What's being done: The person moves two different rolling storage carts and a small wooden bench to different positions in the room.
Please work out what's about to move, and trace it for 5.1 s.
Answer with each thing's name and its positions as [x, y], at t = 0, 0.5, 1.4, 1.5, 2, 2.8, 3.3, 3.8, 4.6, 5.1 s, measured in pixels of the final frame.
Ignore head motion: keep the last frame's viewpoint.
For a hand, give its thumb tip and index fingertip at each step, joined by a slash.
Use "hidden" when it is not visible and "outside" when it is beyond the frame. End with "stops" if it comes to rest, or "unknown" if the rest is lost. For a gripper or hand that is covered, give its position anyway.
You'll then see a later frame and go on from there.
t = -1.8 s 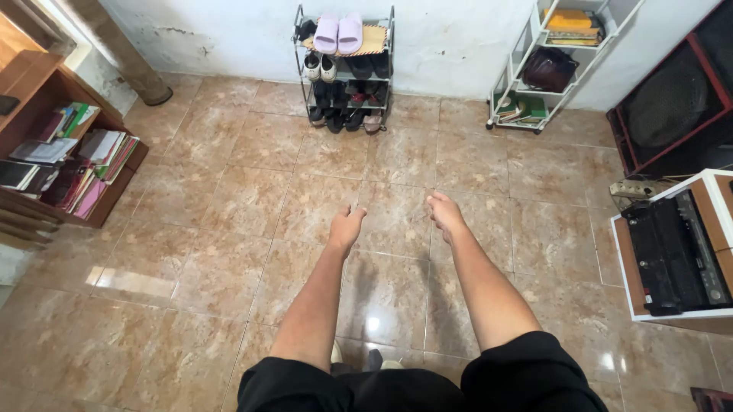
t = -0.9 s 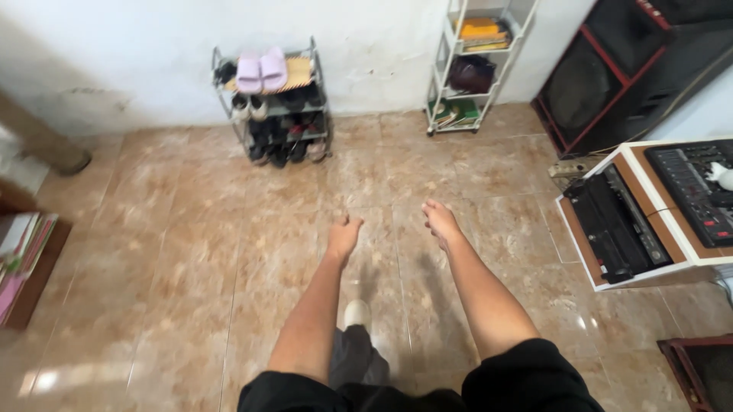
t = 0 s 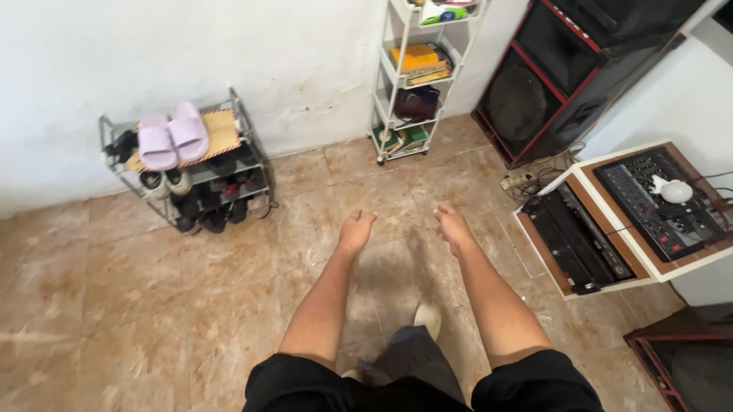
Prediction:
white four-tier rolling storage cart: [418, 76] [418, 76] [418, 76] [418, 76] [405, 64] [400, 66] [400, 68] [397, 70] [384, 82] [356, 105]
left hand: [374, 214]/[358, 208] [442, 127]/[423, 127] [466, 22]/[446, 37] [462, 17]/[455, 32] [455, 28]/[450, 33] [456, 21]/[458, 27] [459, 20]/[461, 25] [462, 18]/[465, 25] [455, 26]/[458, 31] [435, 44]/[440, 48]
right hand: [435, 212]/[438, 205] [487, 141]/[486, 141] [508, 27]/[505, 34] [506, 15]/[503, 22] outside outside outside outside outside [439, 5]/[427, 8]

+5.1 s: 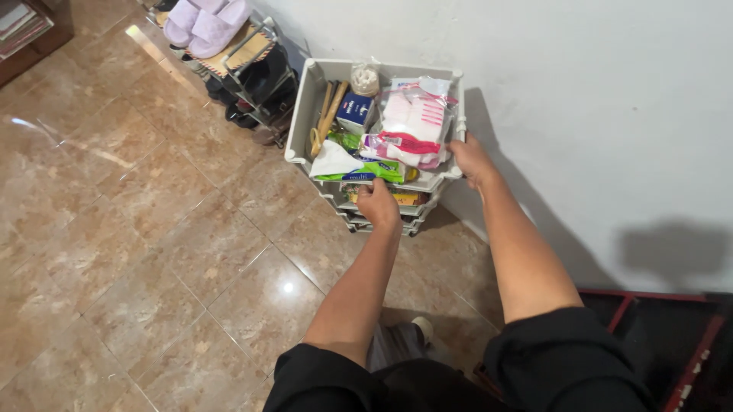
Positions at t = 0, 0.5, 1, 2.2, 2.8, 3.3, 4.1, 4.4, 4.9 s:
white four-tier rolling storage cart: [378, 142] [347, 128] [315, 131] [237, 135] [246, 127] [253, 122] [255, 121] [250, 123] [240, 134]
left hand: [378, 179]/[383, 187] [357, 159]/[362, 164] [330, 164]/[329, 161] [223, 174]/[231, 173] [238, 171]/[240, 165] [271, 170]/[271, 162] [298, 142]/[303, 137] [301, 142]/[302, 135] [274, 173]/[275, 171]
right hand: [450, 144]/[448, 132] [422, 112]/[416, 100] [394, 112]/[394, 98] [294, 123]/[304, 107] [303, 108]/[321, 94] [310, 98]/[325, 86] [308, 67]/[323, 49] [307, 65]/[310, 56] [294, 77]/[295, 70]

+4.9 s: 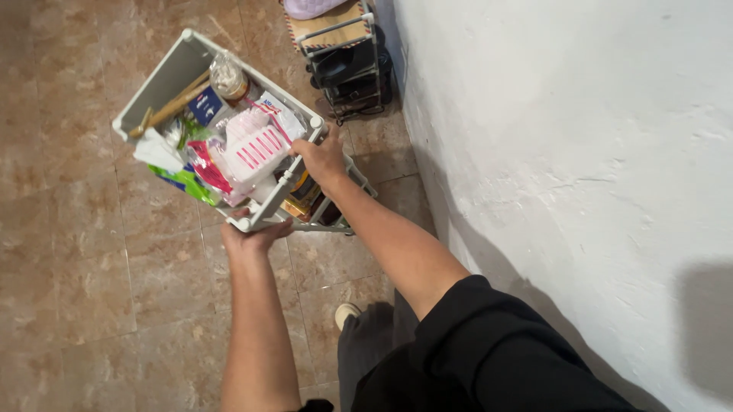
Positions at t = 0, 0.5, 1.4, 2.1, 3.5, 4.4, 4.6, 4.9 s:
white four-tier rolling storage cart: [243, 147] [209, 147] [142, 150] [127, 145] [78, 116] [47, 101] [43, 93] [32, 88]
left hand: [246, 209]/[259, 197] [209, 213]/[222, 202] [166, 209]/[185, 192] [160, 195]/[163, 183] [126, 165]/[128, 159] [97, 150]/[99, 145] [96, 140]/[95, 136] [80, 141]/[85, 138]
right hand: [293, 147]/[311, 129] [256, 161]/[280, 139] [188, 148]/[208, 128] [157, 133]/[158, 120] [96, 76]/[94, 76] [56, 52]/[50, 50] [53, 43]/[52, 45] [26, 20]/[39, 38]

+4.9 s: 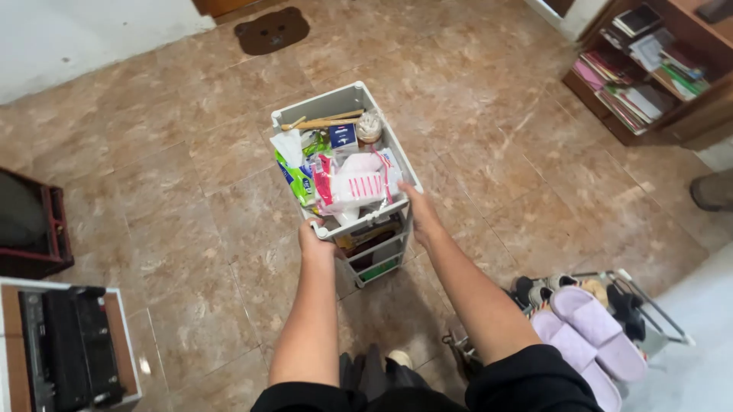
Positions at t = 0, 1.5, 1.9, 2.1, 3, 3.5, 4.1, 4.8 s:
white four-tier rolling storage cart: [349, 181] [297, 118] [266, 91] [264, 79] [233, 33] [218, 17] [227, 22] [253, 39]
left hand: [319, 217]/[325, 213] [257, 150]/[260, 149] [234, 135]/[236, 133] [234, 122]/[235, 122] [208, 75]/[209, 75] [182, 45]/[192, 45] [200, 66]/[203, 69] [235, 88]/[238, 89]
right hand: [401, 184]/[394, 180] [336, 130]/[330, 112] [304, 92]/[293, 68] [303, 75]/[293, 55] [266, 16]/outside outside outside [293, 22]/[276, 12]

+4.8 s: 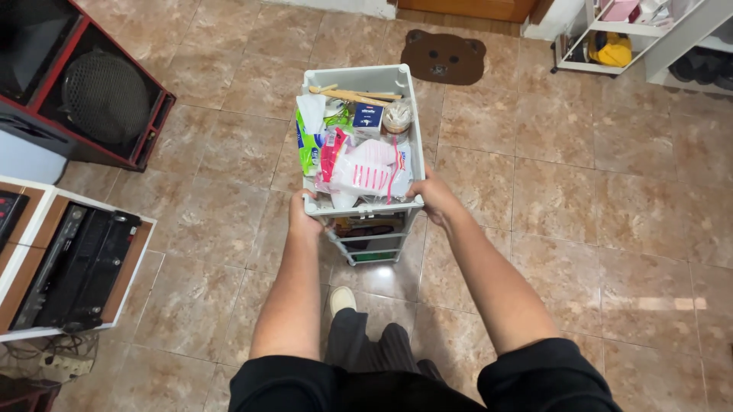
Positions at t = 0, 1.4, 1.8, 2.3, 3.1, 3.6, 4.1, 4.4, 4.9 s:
white four-tier rolling storage cart: [362, 164] [376, 118] [365, 88] [371, 40] outside outside outside outside outside
left hand: [312, 194]/[318, 189] [321, 129]/[334, 133] [314, 96]/[330, 102] [321, 57]/[330, 63] [327, 4]/[336, 13] outside outside outside outside
right hand: [410, 193]/[405, 159] [405, 155]/[405, 141] [393, 119]/[392, 111] [406, 57]/[402, 48] outside outside outside outside outside

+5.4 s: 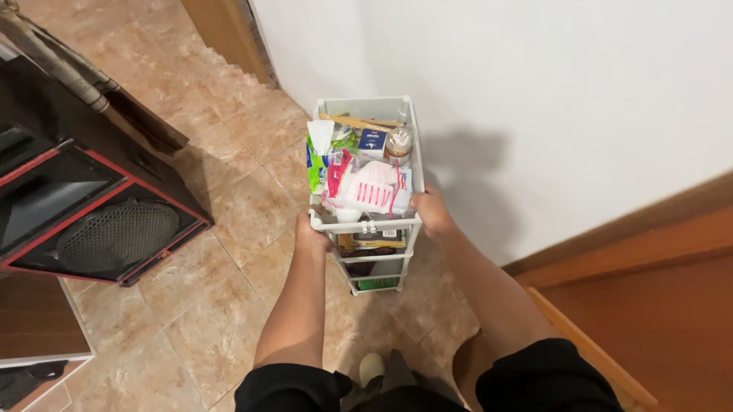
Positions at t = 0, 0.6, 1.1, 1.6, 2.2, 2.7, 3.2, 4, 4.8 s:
white four-tier rolling storage cart: [366, 192] [355, 131] [344, 90] [318, 64] [292, 40] [282, 28] [284, 22] [294, 16] [293, 21]
left hand: [318, 206]/[325, 203] [309, 160]/[313, 163] [307, 131]/[310, 133] [286, 97]/[287, 100] [264, 81]/[265, 81] [259, 71]/[261, 71] [260, 75]/[263, 69] [267, 65]/[274, 60] [198, 152]/[186, 168]
right hand: [412, 202]/[405, 190] [396, 130]/[388, 123] [385, 87]/[372, 82] [358, 60]/[350, 57] [331, 32]/[321, 28] [321, 21]/[314, 18] [323, 14]/[314, 13] [335, 9]/outside [236, 63]/[216, 48]

